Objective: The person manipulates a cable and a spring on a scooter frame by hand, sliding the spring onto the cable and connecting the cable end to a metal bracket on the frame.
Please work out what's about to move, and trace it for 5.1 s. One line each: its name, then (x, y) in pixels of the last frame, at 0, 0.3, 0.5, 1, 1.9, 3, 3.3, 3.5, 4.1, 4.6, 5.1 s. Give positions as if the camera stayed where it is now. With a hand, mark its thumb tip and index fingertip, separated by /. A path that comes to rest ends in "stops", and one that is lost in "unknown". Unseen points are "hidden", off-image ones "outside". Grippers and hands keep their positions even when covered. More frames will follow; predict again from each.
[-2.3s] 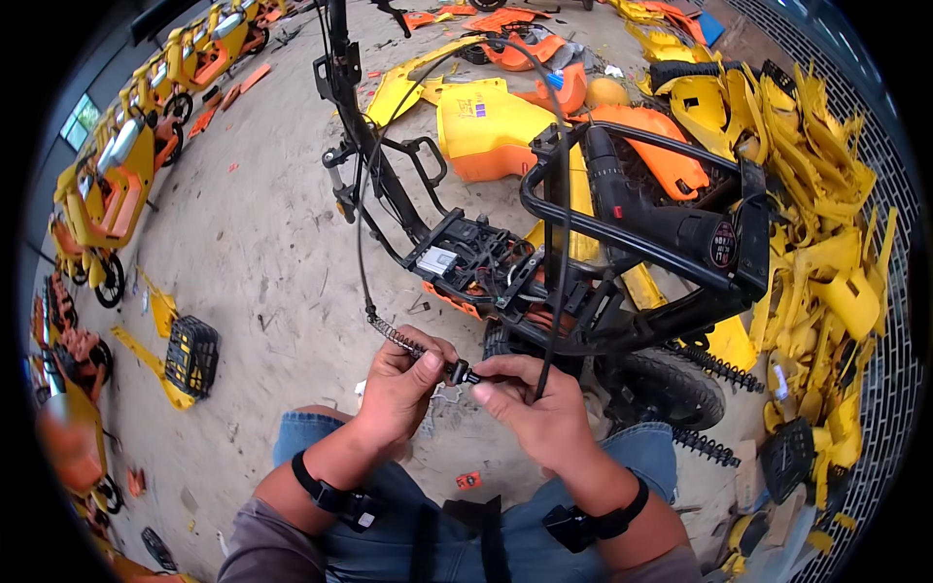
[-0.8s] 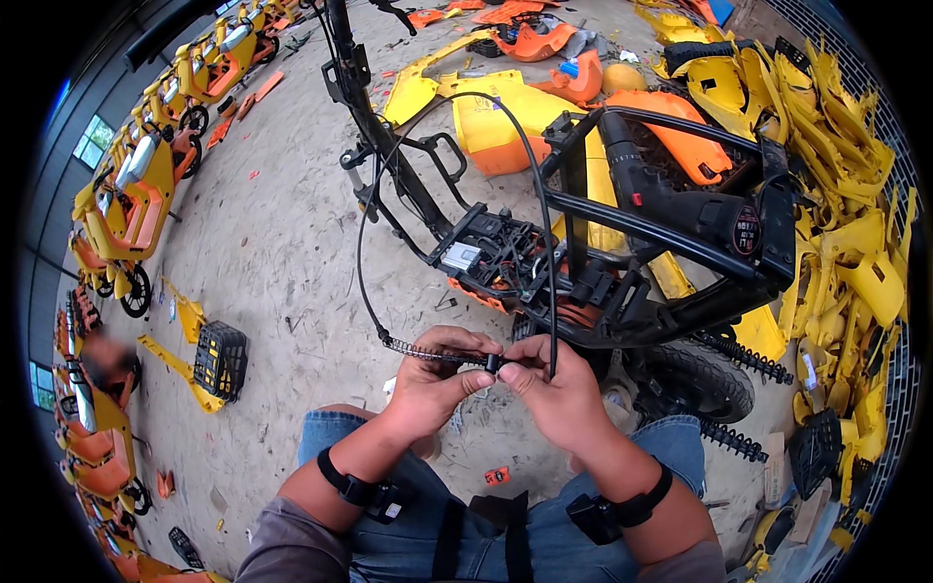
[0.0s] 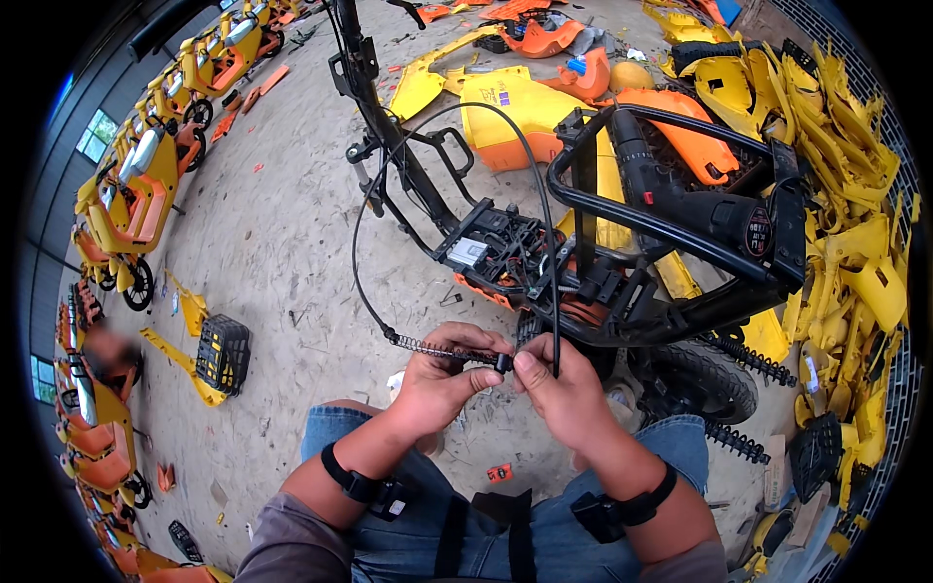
black brake cable with coil spring: (469, 103) (468, 95) (468, 100) (466, 102) (469, 112) (481, 102) (491, 78) (489, 77) (454, 82) (441, 76) (423, 37)
left hand: (501, 383)/(487, 342) (499, 380)/(484, 342) (499, 379)/(485, 341) (501, 383)/(488, 343) (498, 379)/(488, 345) (495, 375)/(489, 345) (475, 354)/(484, 337) (473, 357)/(482, 343) (509, 359)/(520, 348) (458, 336)/(496, 347) (423, 331)/(506, 365)
right hand: (523, 352)/(518, 370) (516, 359)/(514, 373) (521, 354)/(513, 369) (525, 347)/(514, 376) (522, 353)/(515, 377) (526, 347)/(520, 377) (538, 340)/(536, 365) (529, 348)/(531, 369) (533, 351)/(535, 368) (523, 351)/(528, 374) (538, 367)/(545, 381)

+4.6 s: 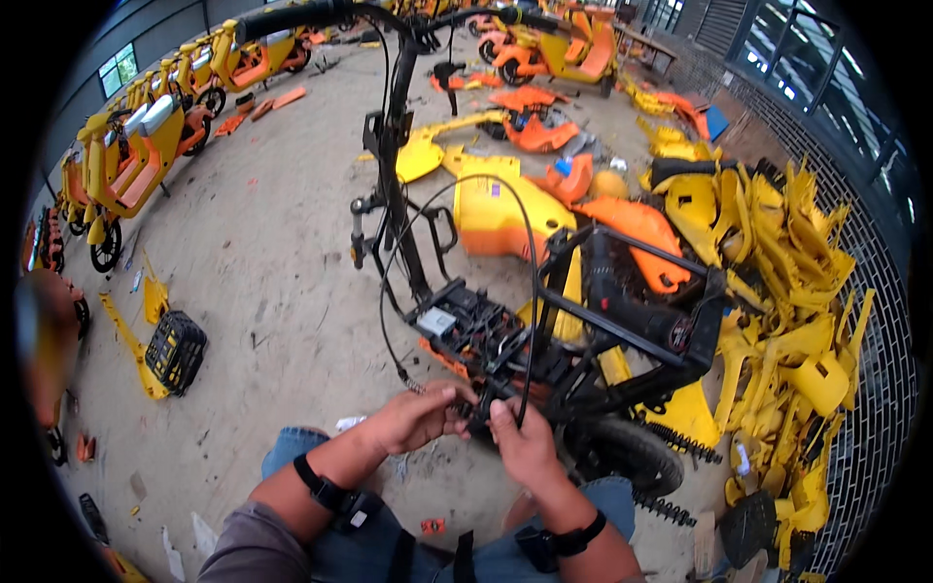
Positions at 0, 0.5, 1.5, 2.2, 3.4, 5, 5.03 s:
black brake cable with coil spring: (478, 176) (478, 144) (491, 176) (504, 164) (496, 163) (491, 143) (503, 143)
left hand: (447, 386)/(474, 401) (420, 377)/(483, 414) (430, 395)/(448, 417) (437, 421)/(440, 443) (429, 412)/(426, 436) (435, 409)/(443, 432) (437, 410)/(445, 433)
right hand: (495, 406)/(495, 426) (510, 417)/(512, 431) (494, 404)/(491, 422) (503, 429)/(489, 429) (494, 458)/(469, 450) (513, 437)/(492, 421) (508, 445)/(487, 430)

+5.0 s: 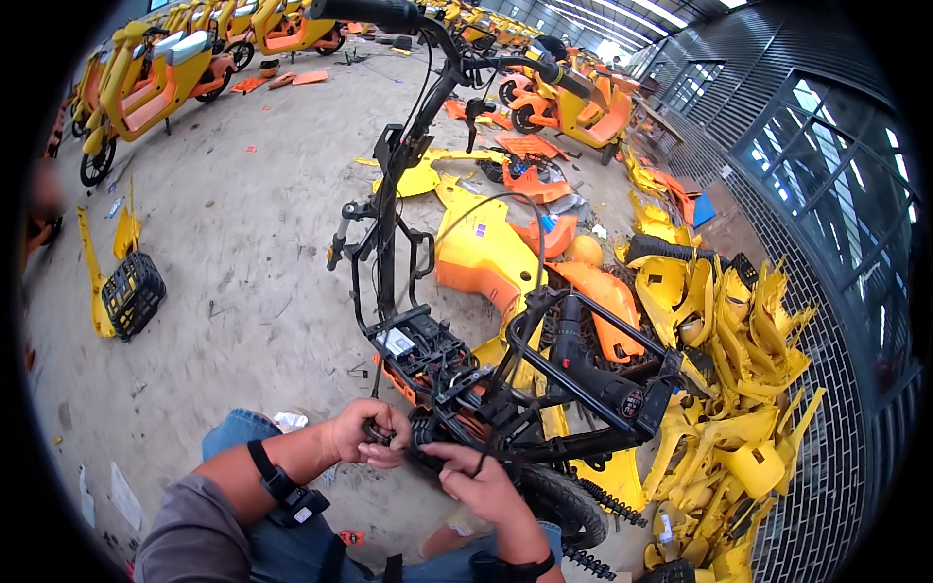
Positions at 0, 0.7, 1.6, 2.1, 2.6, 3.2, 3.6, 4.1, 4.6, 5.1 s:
black brake cable with coil spring: (507, 194) (500, 190) (441, 178) (430, 178) (474, 174) (426, 178) (424, 180) (468, 187) (479, 193) (466, 188)
left hand: (386, 425)/(391, 448) (387, 432)/(394, 457) (396, 438)/(407, 462) (398, 436)/(411, 459) stops
right hand: (447, 470)/(429, 453) (446, 475)/(431, 453) (433, 486)/(421, 452) (443, 486)/(434, 447) (434, 484)/(427, 443) (425, 478)/(423, 435) (434, 478)/(430, 436) (441, 481)/(433, 439) (423, 481)/(416, 441) (416, 482)/(409, 441)

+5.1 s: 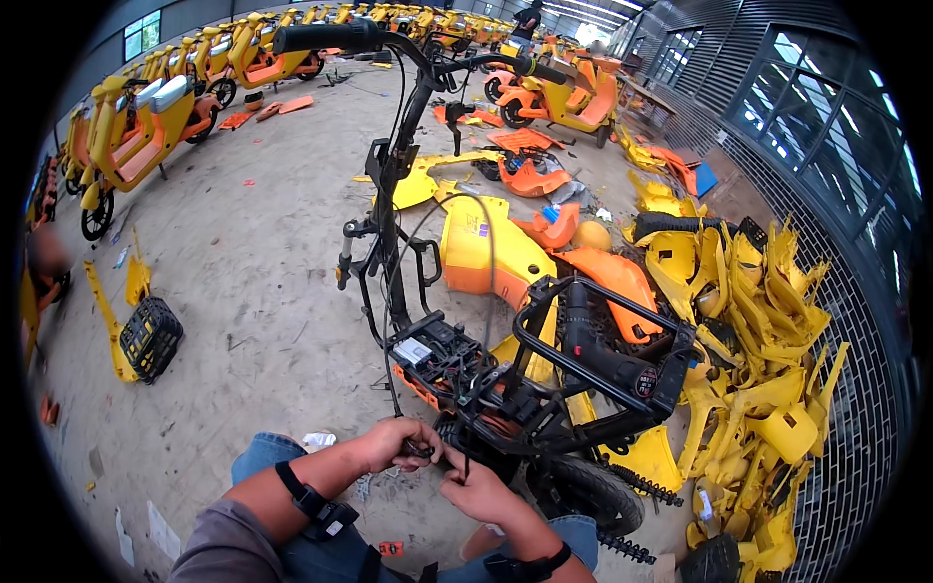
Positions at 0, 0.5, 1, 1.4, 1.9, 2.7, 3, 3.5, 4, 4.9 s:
black brake cable with coil spring: (459, 194) (447, 198) (430, 203) (428, 204) (430, 207) (434, 207) (462, 204) (454, 205) (444, 211) (464, 196)
right hand: (445, 487)/(435, 447) (448, 480)/(439, 443) (453, 480)/(446, 437) (447, 479)/(444, 437) (451, 478)/(450, 433) (442, 480)/(439, 437) (443, 482)/(438, 440) (441, 481)/(439, 438) (441, 479)/(435, 443) (452, 464)/(454, 453)

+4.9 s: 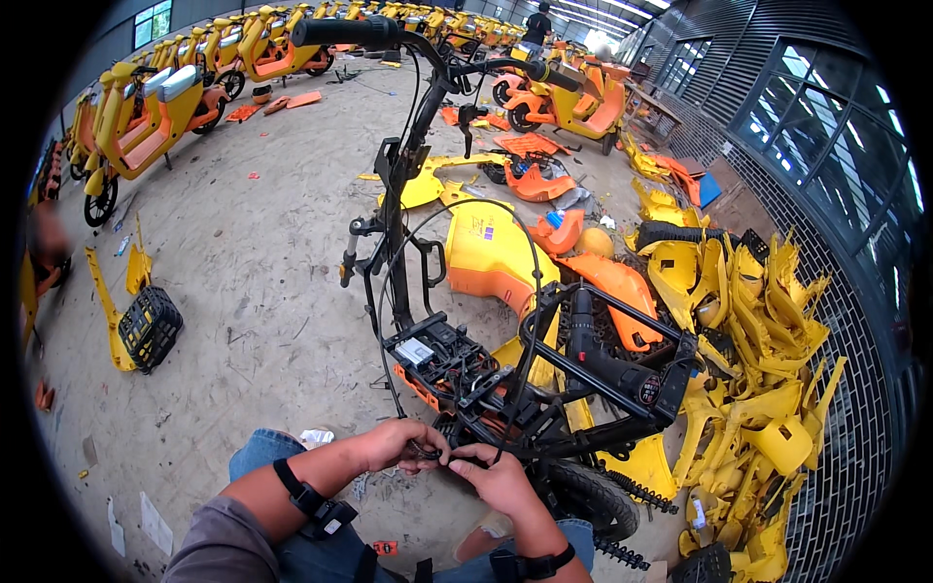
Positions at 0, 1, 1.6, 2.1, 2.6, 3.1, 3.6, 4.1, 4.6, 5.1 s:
black brake cable with coil spring: (475, 200) (449, 186) (453, 166) (459, 161) (463, 165) (450, 138) (432, 154) (428, 159) (445, 154) (445, 151)
left hand: (427, 444)/(445, 461) (443, 451)/(454, 458) (438, 454)/(454, 458) (436, 449)/(449, 452) (431, 446)/(437, 451) (429, 447)/(435, 455) (430, 445)/(435, 454) (427, 440)/(434, 448) (425, 436)/(429, 446) (433, 452)/(446, 456)
right hand: (453, 465)/(455, 455) (463, 462)/(463, 454) (465, 461)/(467, 454) (465, 461)/(468, 453) (460, 460)/(460, 445) (458, 468)/(450, 440) (456, 465)/(455, 431) (451, 467)/(452, 434) (453, 465)/(455, 433) (451, 467)/(454, 454)

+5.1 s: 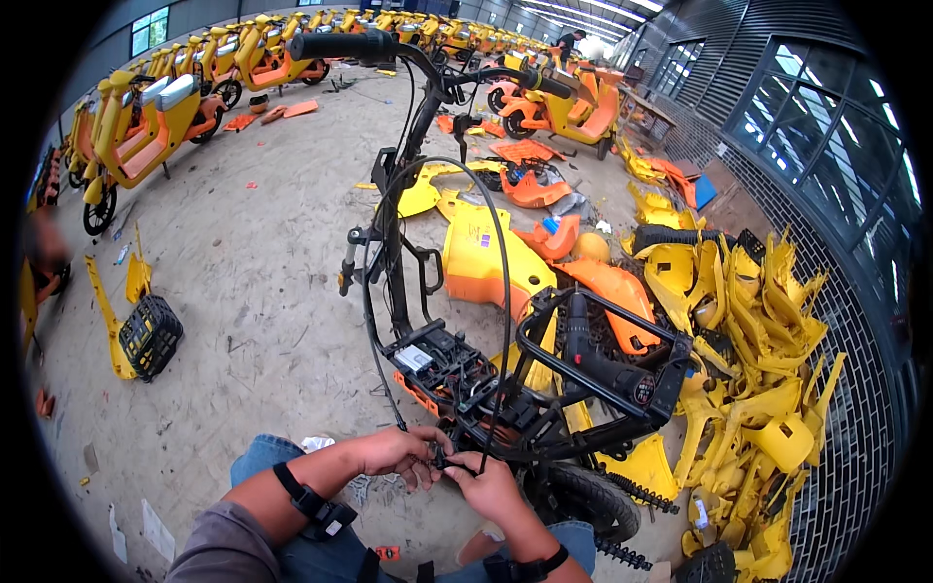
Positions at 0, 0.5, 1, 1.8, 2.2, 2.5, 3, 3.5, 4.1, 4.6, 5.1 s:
black brake cable with coil spring: (437, 159) (443, 184) (435, 181) (449, 168) (271, 172) (140, 281) (144, 263) (205, 177) (430, 158) (395, 164) (429, 181)
left hand: (431, 455)/(443, 459) (427, 461)/(444, 467) (424, 457)/(450, 463) (416, 447)/(439, 451) (418, 441)/(453, 443) (415, 434)/(448, 440) (412, 436)/(430, 440) (409, 431)/(410, 435) (414, 433)/(415, 439) stops
right hand: (449, 469)/(451, 457) (450, 473)/(451, 465) (453, 472)/(451, 464) (451, 463)/(451, 456) (464, 462)/(458, 448) (464, 459)/(456, 444) (457, 449)/(453, 440) (451, 447)/(440, 432) (459, 461)/(440, 438) (447, 459)/(435, 431) (437, 464)/(433, 439)

